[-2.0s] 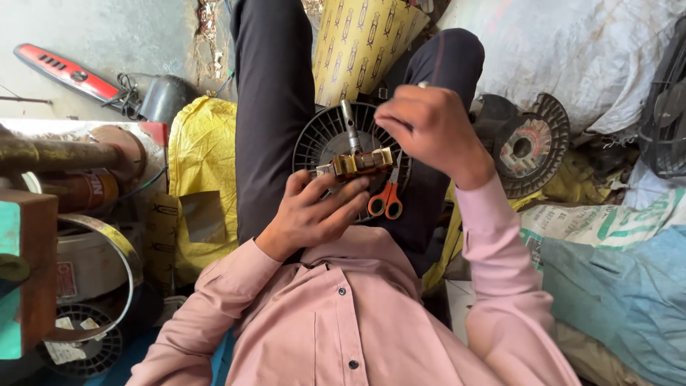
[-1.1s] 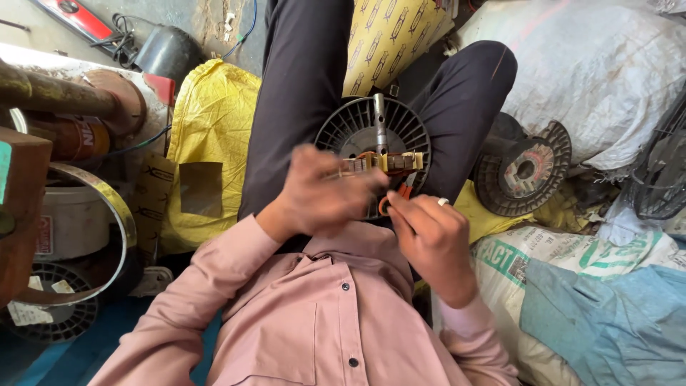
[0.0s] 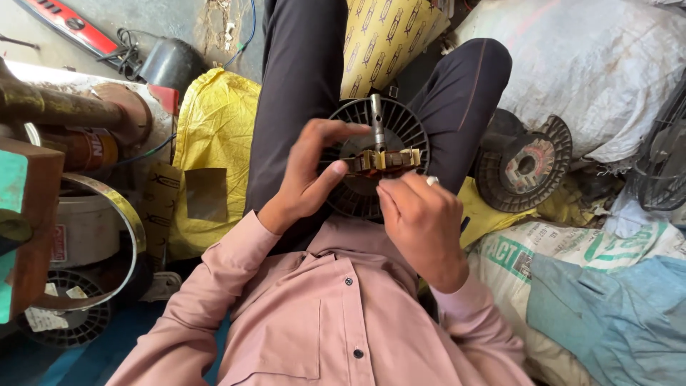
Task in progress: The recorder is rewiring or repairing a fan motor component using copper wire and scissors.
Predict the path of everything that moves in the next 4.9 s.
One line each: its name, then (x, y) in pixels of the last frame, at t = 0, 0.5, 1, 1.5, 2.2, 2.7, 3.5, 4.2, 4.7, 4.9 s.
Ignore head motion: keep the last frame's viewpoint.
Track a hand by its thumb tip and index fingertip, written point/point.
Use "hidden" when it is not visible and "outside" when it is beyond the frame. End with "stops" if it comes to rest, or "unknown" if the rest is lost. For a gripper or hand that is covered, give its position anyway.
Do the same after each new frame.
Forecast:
thin copper wire: (379, 183) (428, 164) (384, 106) (376, 157) (425, 152) (389, 103) (403, 200) (375, 106) (378, 192) (397, 204)
left hand: (349, 167)/(356, 132) (368, 212)/(389, 201) (369, 186)/(384, 135) (362, 186)/(376, 134) (365, 207)/(391, 196) (375, 179)/(390, 131) (356, 203)/(362, 182) (366, 189)/(381, 135) (358, 178)/(367, 142) (368, 203)/(376, 197)
right hand: (379, 190)/(383, 184) (429, 166)/(445, 178) (392, 108)/(394, 112) (379, 160)/(382, 155) (424, 154)/(432, 155) (386, 106)/(394, 102) (406, 206)/(408, 198) (379, 107)/(381, 103) (379, 196)/(381, 193) (403, 206)/(406, 196)

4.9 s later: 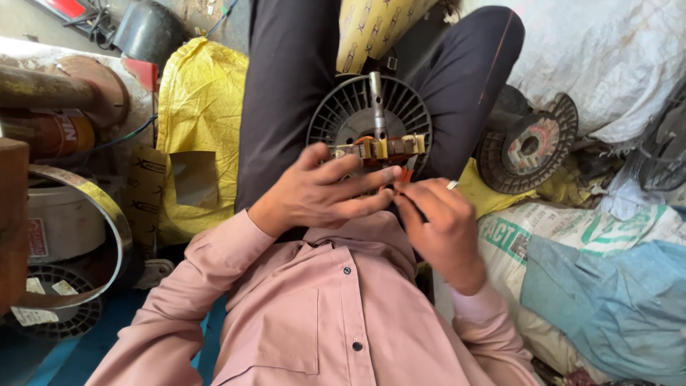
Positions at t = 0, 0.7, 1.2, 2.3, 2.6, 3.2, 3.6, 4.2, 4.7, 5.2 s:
fan motor stator with metal shaft: (381, 149) (383, 154) (367, 148) (367, 152) (372, 157) (373, 160) (375, 159) (372, 155) (377, 159) (365, 157)
thin copper wire: (396, 191) (384, 104) (376, 153) (363, 153) (374, 142) (386, 155) (372, 186) (418, 156) (385, 109) (372, 164)
left hand: (364, 190)/(373, 185) (368, 186)/(383, 130) (357, 169)/(375, 122) (352, 177)/(374, 131) (351, 161)/(373, 120) (370, 133)/(365, 108) (363, 142)/(370, 126) (357, 210)/(373, 201) (356, 183)/(384, 130) (342, 179)/(367, 130)
right hand: (402, 193)/(405, 182) (386, 104)/(395, 100) (378, 154)/(385, 150) (376, 170)/(364, 152) (396, 148)/(376, 134) (398, 155)/(390, 150) (381, 190)/(375, 188) (422, 157)/(428, 153) (387, 111)/(396, 106) (376, 162)/(384, 160)

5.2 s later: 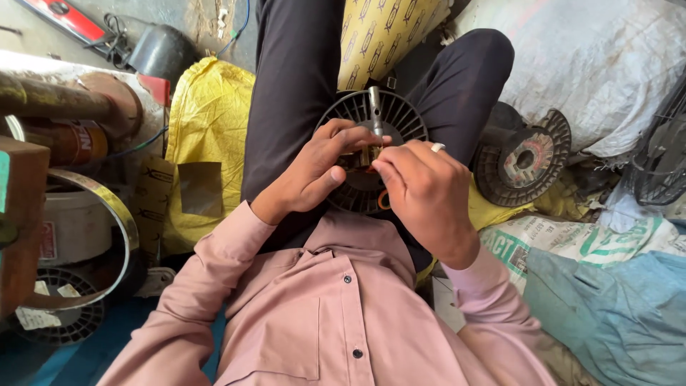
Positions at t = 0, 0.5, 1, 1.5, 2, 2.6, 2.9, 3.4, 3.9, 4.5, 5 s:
fan motor stator with metal shaft: (368, 158) (368, 156) (379, 160) (373, 174) (377, 188) (377, 190) (373, 171) (382, 153) (363, 150) (377, 143) (370, 153)
thin copper wire: (374, 162) (374, 136) (378, 185) (394, 200) (411, 200) (417, 175) (427, 162) (384, 101) (373, 135) (383, 191) (395, 106)
left hand: (344, 176)/(370, 131) (340, 166)/(366, 116) (325, 147)/(347, 103) (367, 208)/(374, 203) (371, 211)/(381, 208) (363, 217)/(374, 211) (375, 189)/(379, 195) (368, 173)/(385, 109) (360, 172)/(365, 112) (357, 188)/(376, 184) (363, 191)/(374, 180)
right hand: (378, 160)/(386, 158) (376, 134)/(385, 136) (378, 184)/(386, 183) (397, 199)/(399, 193) (414, 198)/(422, 194) (424, 177)/(428, 181) (431, 157)/(437, 161) (392, 106)/(393, 101) (373, 136)/(381, 141) (386, 192)/(391, 198) (390, 109)/(396, 112)

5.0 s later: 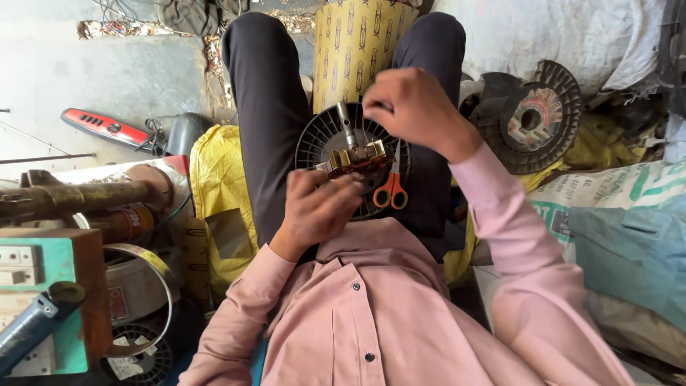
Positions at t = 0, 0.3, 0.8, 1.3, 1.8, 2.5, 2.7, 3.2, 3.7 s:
fan motor stator with metal shaft: (356, 158) (363, 155) (360, 149) (355, 161) (359, 181) (358, 174) (357, 167) (367, 179) (354, 162)
thin copper wire: (364, 107) (349, 98) (364, 169) (381, 205) (382, 135) (336, 128) (348, 169) (394, 198) (346, 115)
left hand: (358, 196)/(362, 182) (346, 168)/(358, 121) (332, 156)/(340, 125) (355, 197)/(347, 194) (358, 202)/(364, 195) (340, 181)/(349, 146) (326, 182)/(342, 154) (356, 209)/(364, 198) (342, 192)/(345, 171)
right hand: (361, 111)/(368, 112) (345, 96)/(352, 97) (367, 173)/(372, 177) (384, 205)/(387, 205) (390, 130)/(388, 122) (338, 124)/(340, 117) (354, 168)/(350, 162) (403, 195)/(402, 192) (350, 114)/(349, 107)

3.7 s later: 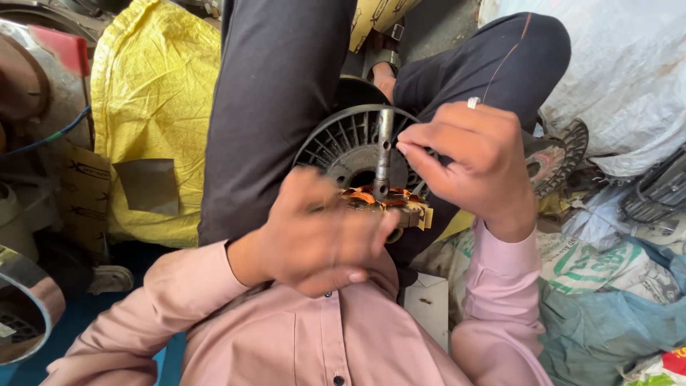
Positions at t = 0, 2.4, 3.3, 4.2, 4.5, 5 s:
fan motor stator with metal shaft: (384, 206) (385, 141) (378, 213) (368, 181) (363, 180) (365, 171)
thin copper wire: (399, 144) hidden (400, 144) (419, 219) (423, 155) (414, 192)
left hand: (366, 258)/(380, 238) (351, 168)/(374, 163) (364, 245)/(394, 164) (346, 227)/(363, 224) (346, 225)/(365, 222) (353, 231)/(381, 225)

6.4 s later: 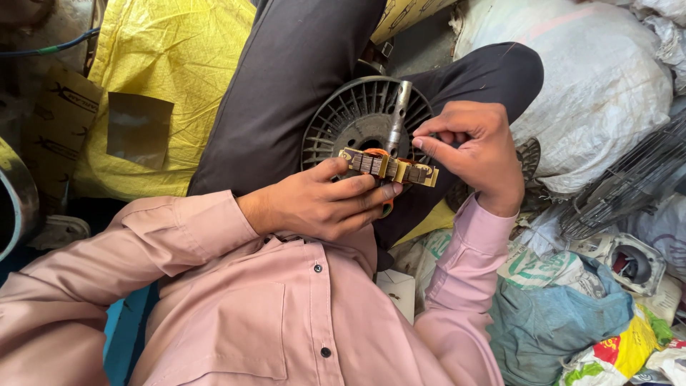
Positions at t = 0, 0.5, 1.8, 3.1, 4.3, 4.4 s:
fan motor stator with metal shaft: (389, 168) (391, 177) (404, 171) (395, 172) (376, 159) (376, 159)
thin copper wire: (414, 140) (420, 130) (394, 201) (412, 118) (431, 151) (417, 131)
left hand: (363, 213)/(378, 200) (373, 219)/(379, 214) (389, 185)/(410, 145) (374, 193)/(406, 136) (352, 199)/(377, 200) (351, 197)/(373, 198)
right hand: (417, 142)/(420, 131) (423, 128)/(429, 120) (393, 203)/(400, 200) (416, 119)/(421, 118) (437, 151)/(442, 153) (419, 132)/(424, 130)

